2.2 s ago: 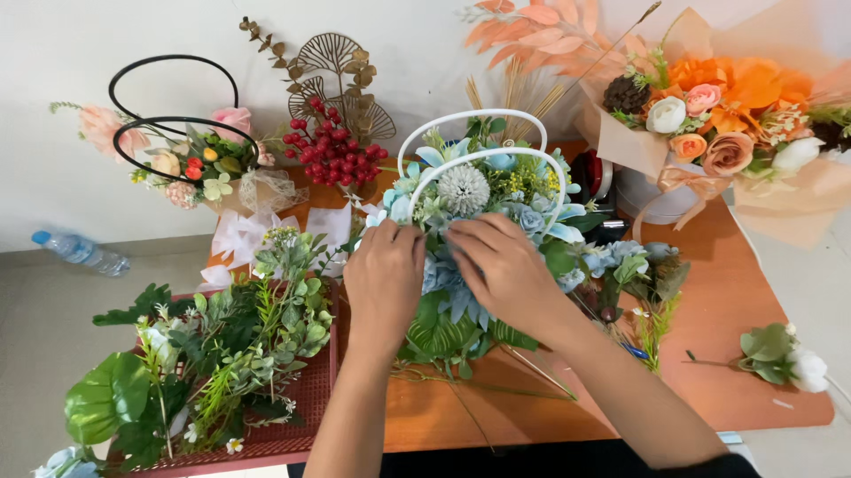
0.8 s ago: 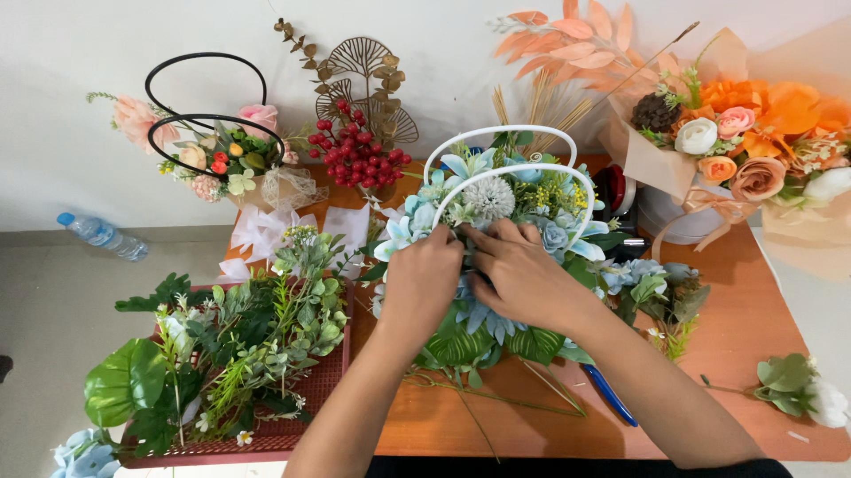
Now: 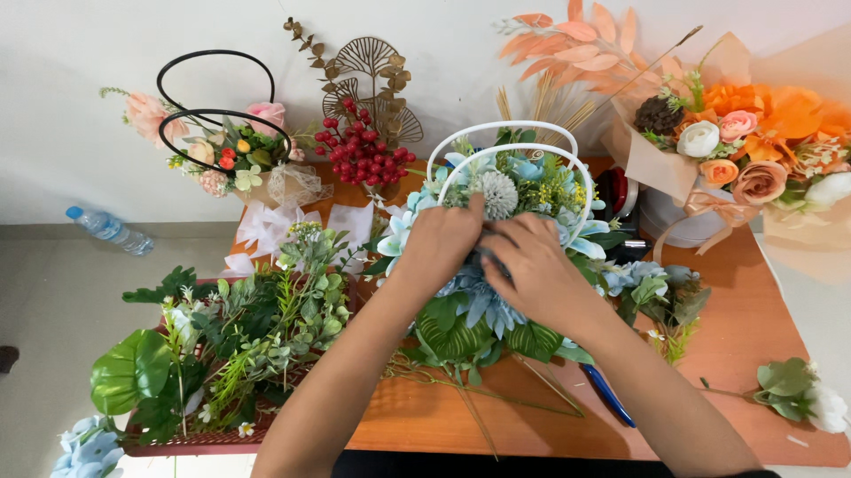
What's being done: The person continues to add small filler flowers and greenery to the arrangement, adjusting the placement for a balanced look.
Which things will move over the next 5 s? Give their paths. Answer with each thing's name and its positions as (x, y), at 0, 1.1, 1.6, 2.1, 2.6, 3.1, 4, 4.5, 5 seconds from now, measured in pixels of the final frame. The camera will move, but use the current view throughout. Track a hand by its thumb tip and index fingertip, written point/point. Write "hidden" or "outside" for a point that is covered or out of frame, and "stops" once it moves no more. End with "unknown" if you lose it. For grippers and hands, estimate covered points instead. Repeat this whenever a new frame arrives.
left hand: (459, 224)/(471, 215) (438, 255)/(447, 258) (440, 269)/(443, 270) (435, 261)/(448, 259) (450, 241)/(461, 235) (438, 301)/(430, 274) (436, 274)/(430, 246) (435, 282)/(441, 256) (440, 265)/(450, 232)
right hand: (487, 261)/(482, 249) (483, 235)/(475, 227) (479, 225)/(473, 219) (475, 237)/(467, 227) (491, 244)/(485, 234) (468, 261)/(470, 229) (480, 269)/(473, 248) (459, 284)/(468, 261) (460, 264)/(449, 256)

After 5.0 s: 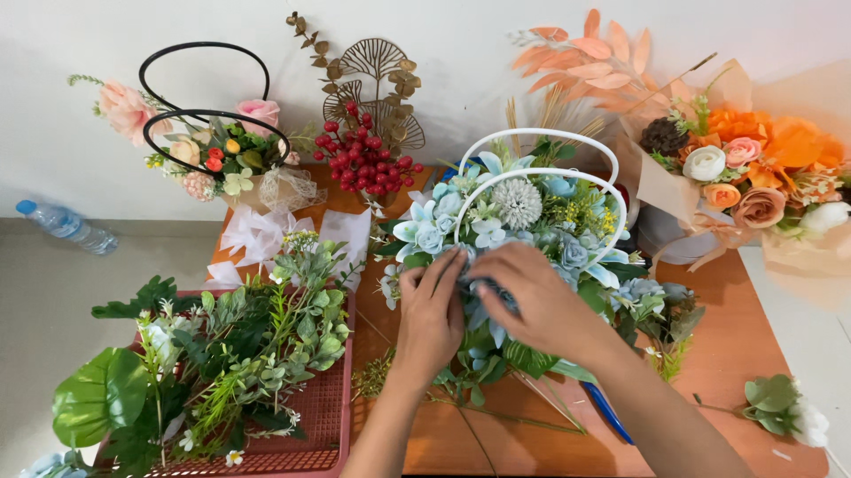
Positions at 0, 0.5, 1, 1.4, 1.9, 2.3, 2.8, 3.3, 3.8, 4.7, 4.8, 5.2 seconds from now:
blue flower basket with white handles: (511, 256) (509, 255) (519, 252) (535, 246) (525, 244) (523, 244) (522, 243) stops
left hand: (454, 286)/(467, 252) (459, 285)/(474, 253) (457, 290)/(457, 259) (530, 290)/(532, 255) (534, 261)/(533, 248) (531, 256)/(520, 248) (529, 255)/(534, 233) (531, 252)/(540, 238) (520, 249)/(526, 236) (507, 254)/(515, 229) (506, 258)/(512, 229) (513, 258)/(527, 225)
right hand: (481, 289)/(468, 280) (491, 241)/(485, 230) (521, 306)/(508, 286) (595, 296)/(598, 267) (557, 268)/(555, 252) (549, 273)/(549, 259) (544, 277)/(542, 269) (540, 284)/(542, 281) (521, 292)/(531, 264) (524, 277)/(539, 272) (524, 275)/(542, 272) (520, 278)/(543, 282)

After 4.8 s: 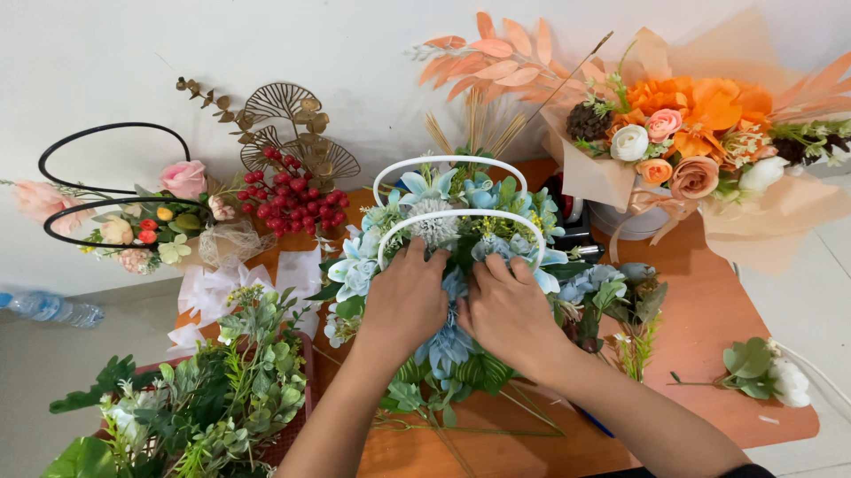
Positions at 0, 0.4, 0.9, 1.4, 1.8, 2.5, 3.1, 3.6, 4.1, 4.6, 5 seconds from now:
left hand: (437, 286)/(442, 253) (440, 287)/(451, 250) (451, 289)/(466, 251) (460, 308)/(456, 264) (444, 340)/(407, 302) (484, 380)/(454, 349) (457, 305)/(444, 269) (463, 319)/(423, 278) (424, 359)/(399, 329) (383, 324)/(362, 305) (385, 292)/(354, 239)
right hand: (459, 300)/(479, 291) (457, 303)/(483, 300) (460, 303)/(480, 299) (491, 318)/(481, 281) (519, 326)/(514, 298) (563, 286)/(553, 270) (516, 289)/(474, 252) (514, 284)/(473, 270) (466, 330)/(446, 306) (468, 347)/(457, 329) (405, 279)/(404, 247)

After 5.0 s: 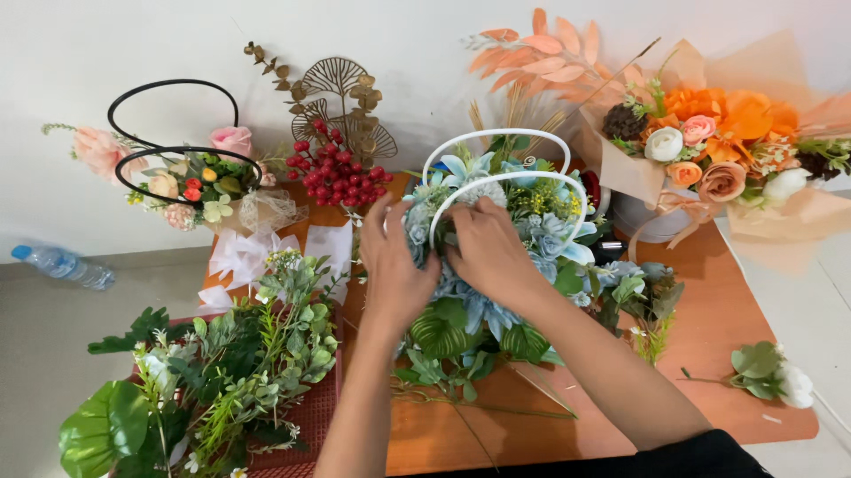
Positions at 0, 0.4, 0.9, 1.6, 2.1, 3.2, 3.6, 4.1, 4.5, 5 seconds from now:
left hand: (431, 258)/(409, 204) (426, 254)/(425, 187) (413, 266)/(424, 197) (431, 240)/(418, 189) (425, 239)/(411, 197) (428, 266)/(423, 209) (426, 254)/(447, 236) (430, 264)/(444, 254) (421, 259)/(429, 234) (418, 258)/(409, 240)
right hand: (448, 249)/(450, 219) (457, 266)/(459, 260) (460, 267)/(463, 268) (460, 266)/(456, 269) (466, 256)/(462, 248) (459, 254)/(456, 252) (474, 281)/(466, 255) (467, 262)/(454, 238) (473, 266)/(457, 261) (481, 263)/(461, 250)

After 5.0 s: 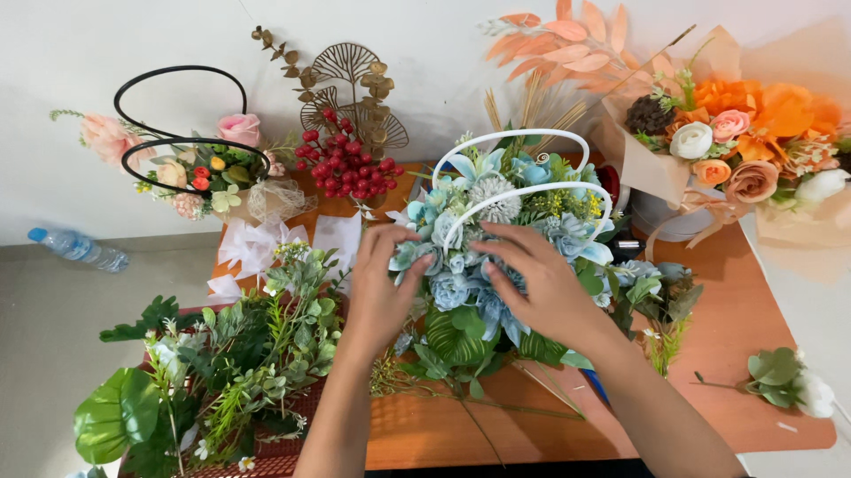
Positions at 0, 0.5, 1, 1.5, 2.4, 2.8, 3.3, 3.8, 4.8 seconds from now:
left hand: (427, 257)/(418, 239) (430, 277)/(432, 262) (509, 337)/(463, 317) (460, 351)/(423, 347) (597, 302)/(593, 278) (601, 290)/(593, 274) (603, 300)/(601, 290) (595, 313)/(604, 288) (607, 301)/(608, 272)
right hand: (492, 265)/(472, 250) (549, 264)/(528, 240) (581, 318)/(580, 300) (592, 331)/(615, 325) (608, 270)/(612, 259) (598, 292)/(602, 280) (587, 307)/(589, 292) (639, 301)/(632, 293) (635, 292)/(634, 284)

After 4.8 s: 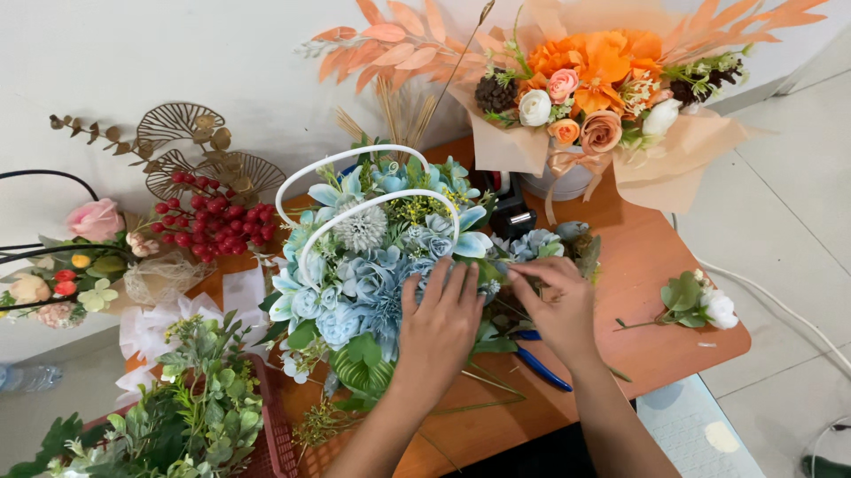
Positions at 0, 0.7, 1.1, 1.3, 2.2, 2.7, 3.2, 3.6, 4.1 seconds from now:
blue flower basket with white handles: (379, 267) (378, 267) (374, 268) (365, 273) stops
left hand: (481, 294)/(472, 267) (467, 270)/(475, 258) (464, 266)/(456, 269) (440, 281)/(425, 285) (424, 290)/(410, 302) stops
right hand: (511, 274)/(508, 267) (489, 299)/(482, 271) (483, 299)/(479, 293) (479, 291)/(475, 287) (446, 314)/(449, 293) (443, 307)/(454, 317) (441, 295)/(447, 293) (439, 299)/(456, 297) (430, 285)/(439, 282)

